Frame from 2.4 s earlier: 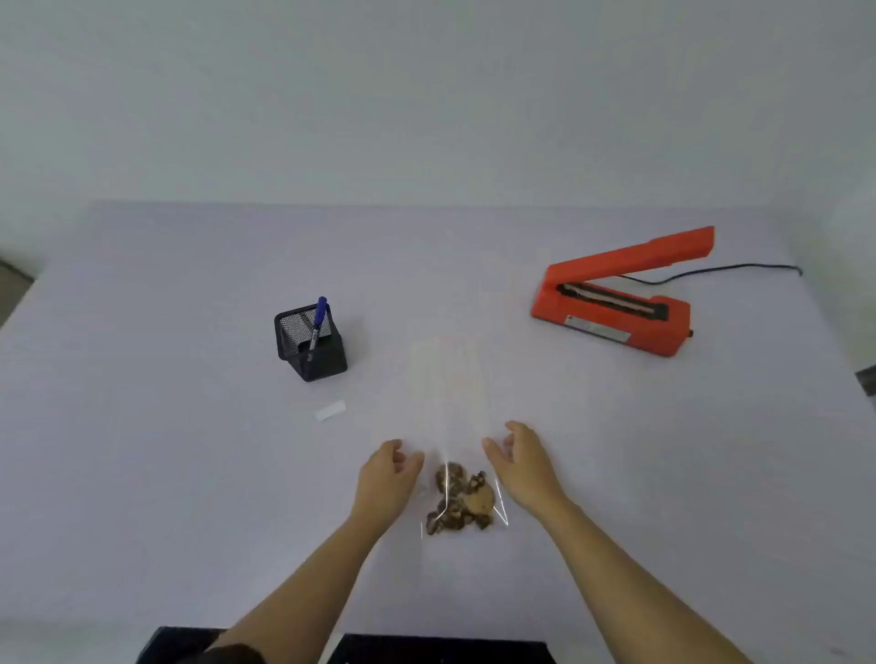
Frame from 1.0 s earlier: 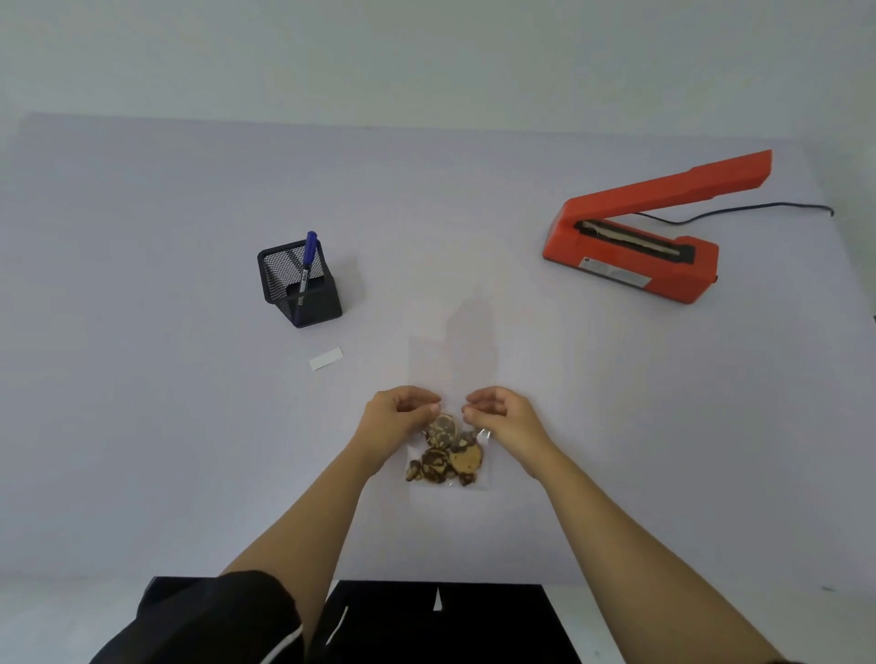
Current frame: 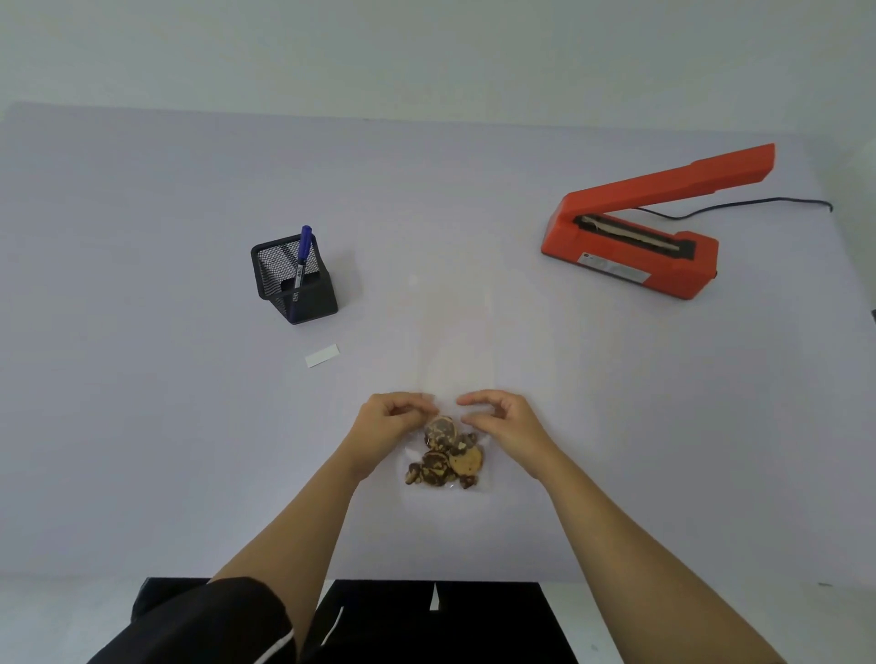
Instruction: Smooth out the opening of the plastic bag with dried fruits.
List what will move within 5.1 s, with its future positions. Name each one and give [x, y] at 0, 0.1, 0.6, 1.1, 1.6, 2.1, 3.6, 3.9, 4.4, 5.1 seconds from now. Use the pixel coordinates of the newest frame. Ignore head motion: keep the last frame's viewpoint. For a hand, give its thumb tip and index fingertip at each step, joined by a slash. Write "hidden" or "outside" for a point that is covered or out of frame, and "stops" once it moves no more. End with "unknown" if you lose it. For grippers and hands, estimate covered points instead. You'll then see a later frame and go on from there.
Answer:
left hand: [424, 419]/[437, 414] [431, 420]/[440, 413] [424, 428]/[438, 411] [415, 417]/[431, 406] [413, 410]/[415, 406] [413, 412]/[413, 412] [419, 397]/[430, 368] [424, 399]/[429, 345] [420, 367]/[430, 332] [416, 365]/[422, 359]
right hand: [463, 419]/[455, 405] [462, 423]/[454, 405] [457, 432]/[457, 411] [460, 421]/[453, 410] [472, 412]/[473, 411] [485, 412]/[476, 406] [462, 407]/[461, 366] [459, 411]/[462, 349] [456, 411]/[464, 337] [457, 405]/[465, 329]

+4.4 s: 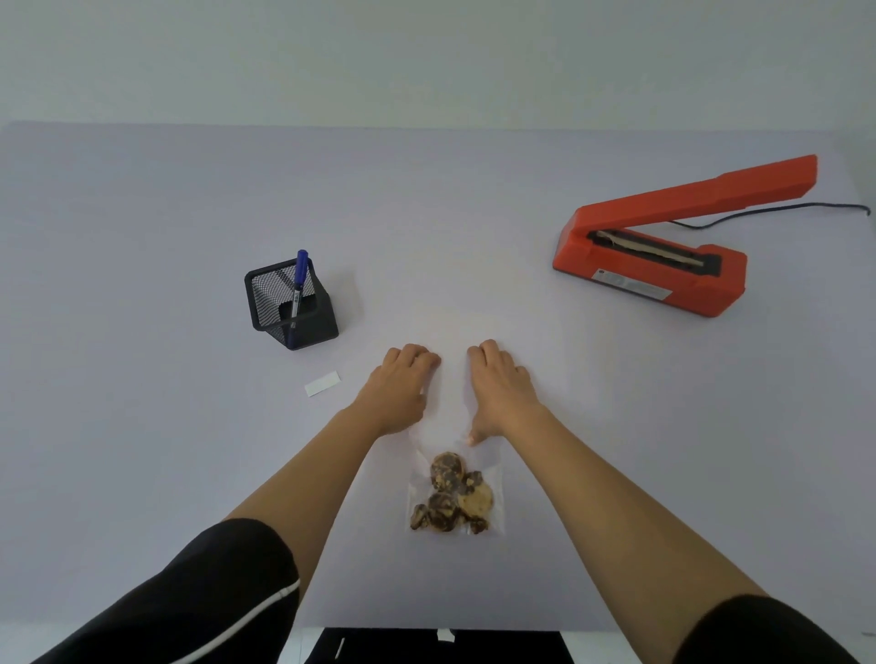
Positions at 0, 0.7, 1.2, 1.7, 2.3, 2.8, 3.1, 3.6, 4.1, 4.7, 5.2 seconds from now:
left hand: [427, 390]/[437, 351] [422, 387]/[428, 380] [431, 424]/[437, 422] [434, 421]/[437, 379] [436, 421]/[437, 376] [425, 390]/[433, 350] [429, 396]/[431, 328] [433, 415]/[428, 389] [422, 436]/[439, 432] [433, 412]/[436, 363] [429, 391]/[437, 333]
right hand: [465, 437]/[474, 356] [467, 430]/[474, 348] [469, 431]/[456, 407] [469, 429]/[468, 372] [470, 429]/[456, 379] [469, 430]/[468, 344] [469, 429]/[469, 327] [477, 434]/[465, 427] [464, 436]/[453, 433] [473, 383]/[462, 378] [481, 368]/[475, 317]

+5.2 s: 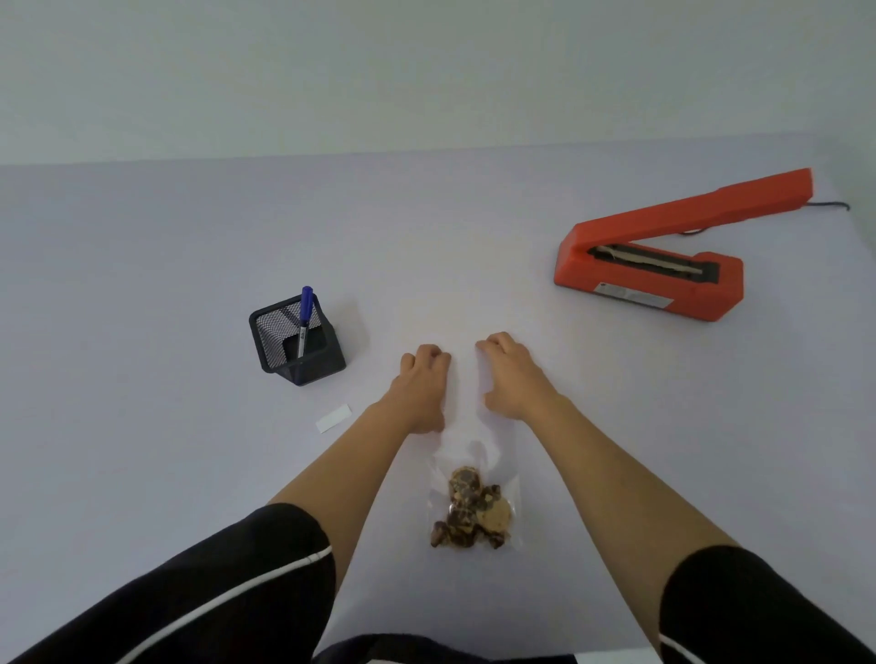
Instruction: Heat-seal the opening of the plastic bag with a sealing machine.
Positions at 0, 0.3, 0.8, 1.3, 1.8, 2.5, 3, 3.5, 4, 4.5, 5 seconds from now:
clear plastic bag of dried fruits: [468, 471] [477, 484] [477, 484] [477, 484] [477, 484] [477, 484] [477, 484] [517, 460] [635, 442] [635, 434] [631, 435]
red heat sealer: [649, 275] [649, 275] [649, 275] [668, 295] [671, 330] [657, 326] stops
left hand: [441, 418]/[443, 359] [466, 381]/[452, 324] [579, 297]/[545, 254] [624, 300]/[594, 266] [630, 288]/[594, 254] [499, 344]/[462, 325] [436, 411]/[415, 409] [496, 389]/[503, 403] [616, 379]/[622, 396] [615, 374]/[620, 391] [606, 375]/[614, 392]
right hand: [490, 391]/[480, 340] [506, 373]/[512, 333] [698, 320]/[744, 288] [709, 354]/[737, 307] [711, 386]/[747, 342] [624, 411]/[631, 377] [497, 400]/[514, 380] [578, 391]/[575, 399] [705, 386]/[698, 385] [702, 379]/[693, 382] [692, 379]/[686, 383]

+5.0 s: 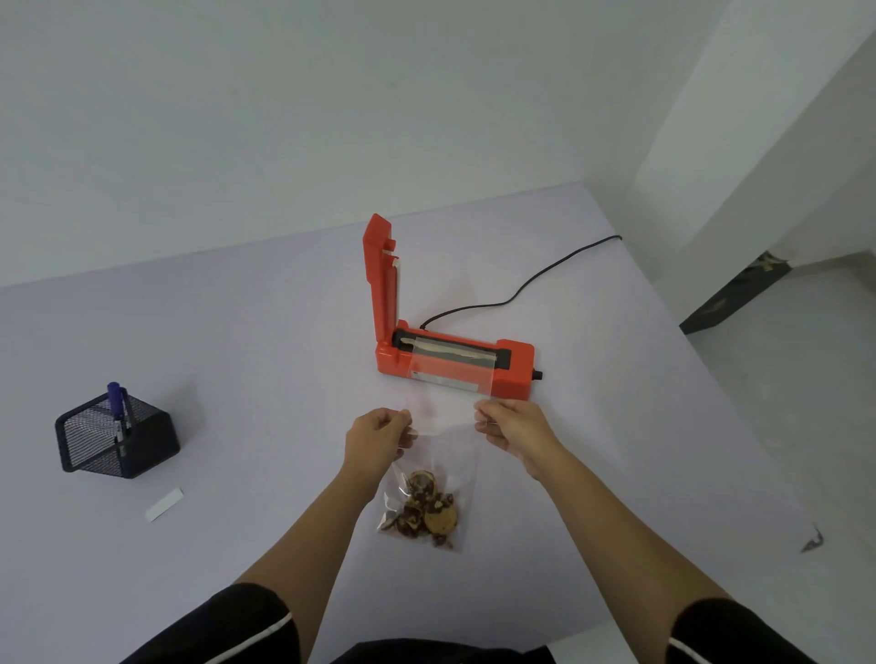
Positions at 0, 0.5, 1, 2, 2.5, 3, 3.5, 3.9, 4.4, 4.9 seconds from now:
left hand: [403, 413]/[411, 428] [403, 414]/[411, 428] [405, 414]/[413, 430] [404, 415]/[412, 429] [402, 415]/[408, 430] [415, 427]/[418, 446] [414, 427]/[420, 439] [416, 426]/[421, 439] [416, 426]/[421, 440] [420, 422]/[425, 434]
right hand: [478, 402]/[476, 407] [489, 398]/[483, 413] [425, 221]/[417, 164] [496, 324]/[493, 310] [499, 351]/[502, 320] stops

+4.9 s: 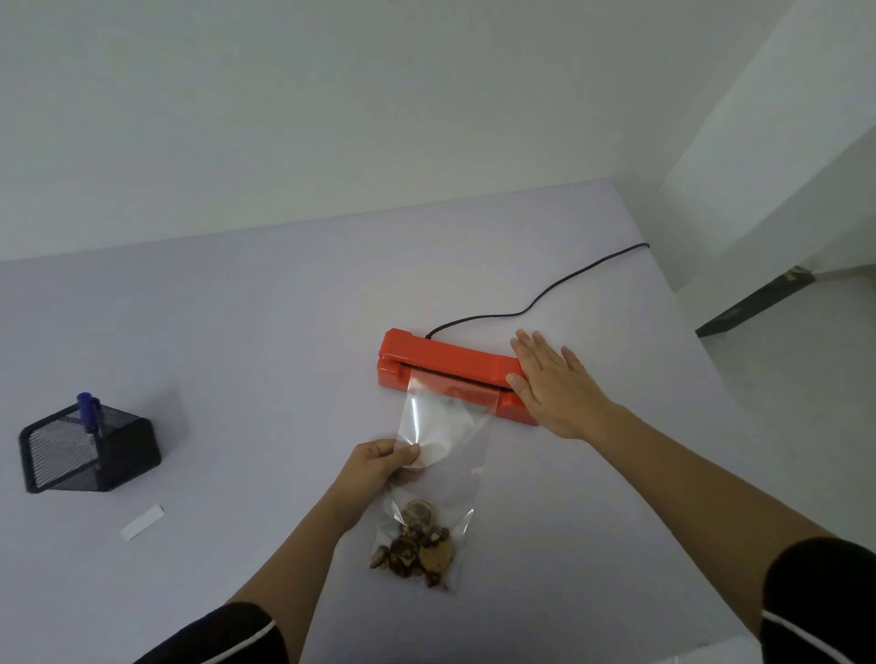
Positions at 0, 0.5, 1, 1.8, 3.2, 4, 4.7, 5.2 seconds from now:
clear plastic bag of dried fruits: [433, 493] [434, 495] [427, 498] [462, 478] [441, 471] [443, 464] stops
left hand: [419, 448]/[424, 461] [418, 447]/[415, 468] [409, 445]/[412, 457] [431, 386]/[433, 387] [425, 388]/[426, 367] [407, 373]/[408, 402] [414, 357]/[408, 365] [414, 357]/[414, 363]
right hand: [510, 374]/[516, 336] [429, 313]/[442, 239] [409, 279]/[407, 232] [512, 412]/[525, 343] stops

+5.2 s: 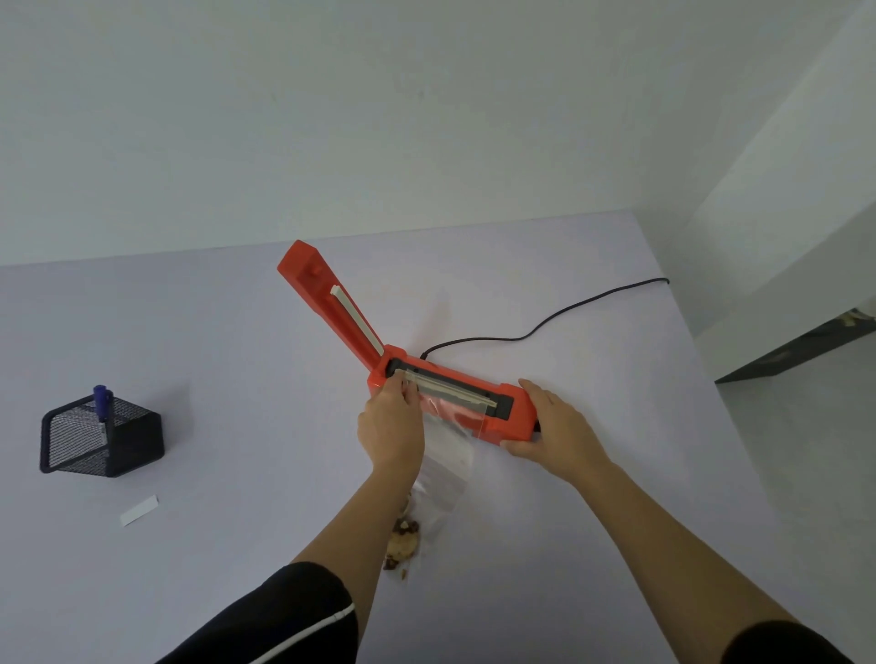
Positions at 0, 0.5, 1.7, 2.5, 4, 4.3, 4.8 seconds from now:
left hand: [405, 380]/[406, 385] [409, 388]/[410, 396] [415, 399]/[412, 388] [420, 402]/[411, 381] [421, 391]/[419, 400] [432, 397]/[425, 403] [400, 389]/[408, 397]
right hand: [499, 443]/[521, 378] [499, 442]/[520, 378] [499, 442]/[521, 377] [498, 442]/[519, 378] [498, 443]/[520, 378] [499, 444]/[521, 378] [503, 441]/[540, 368]

